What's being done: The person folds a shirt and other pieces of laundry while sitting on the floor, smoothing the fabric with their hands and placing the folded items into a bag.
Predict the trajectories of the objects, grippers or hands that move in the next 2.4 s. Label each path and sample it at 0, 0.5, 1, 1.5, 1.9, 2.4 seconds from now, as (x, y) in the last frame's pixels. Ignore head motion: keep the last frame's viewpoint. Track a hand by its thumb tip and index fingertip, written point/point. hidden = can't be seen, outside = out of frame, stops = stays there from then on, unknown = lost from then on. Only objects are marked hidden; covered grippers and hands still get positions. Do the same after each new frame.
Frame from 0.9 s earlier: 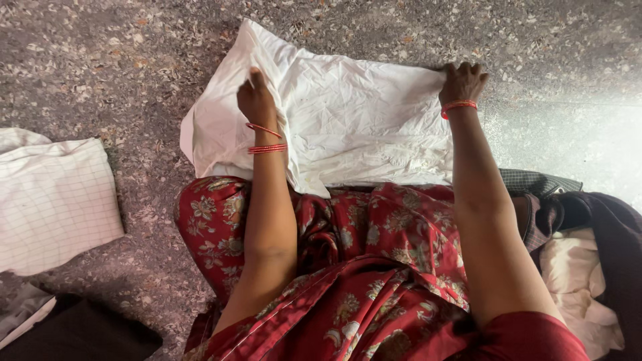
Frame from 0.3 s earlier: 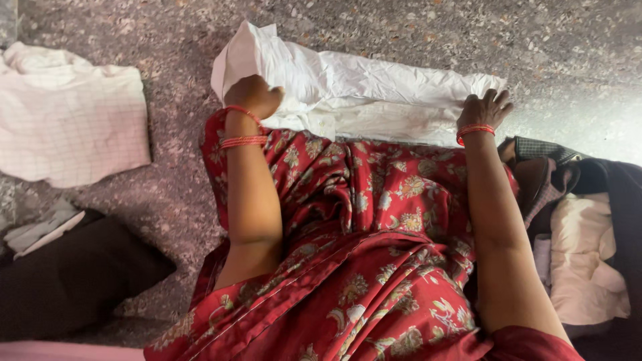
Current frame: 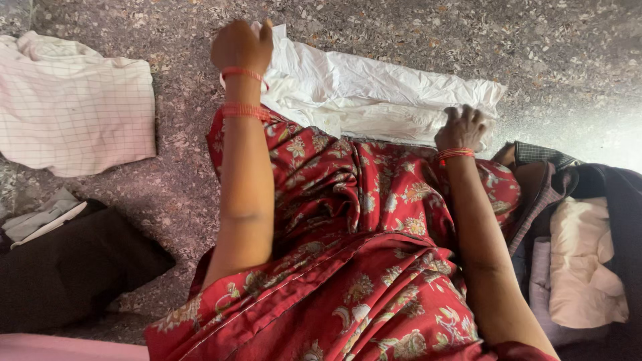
white shirt: (356, 92) (358, 90) (358, 88) (365, 85) (380, 87) (368, 88)
left hand: (267, 23)/(254, 44) (257, 20)/(243, 20) (260, 31)/(250, 29) (289, 82)/(275, 78) (333, 47)/(333, 50) (314, 73)/(320, 60)
right hand: (449, 130)/(450, 111) (429, 132)/(449, 106) (429, 136)/(450, 106) (432, 130)/(450, 102) (329, 124)/(347, 98) (396, 96)/(397, 85)

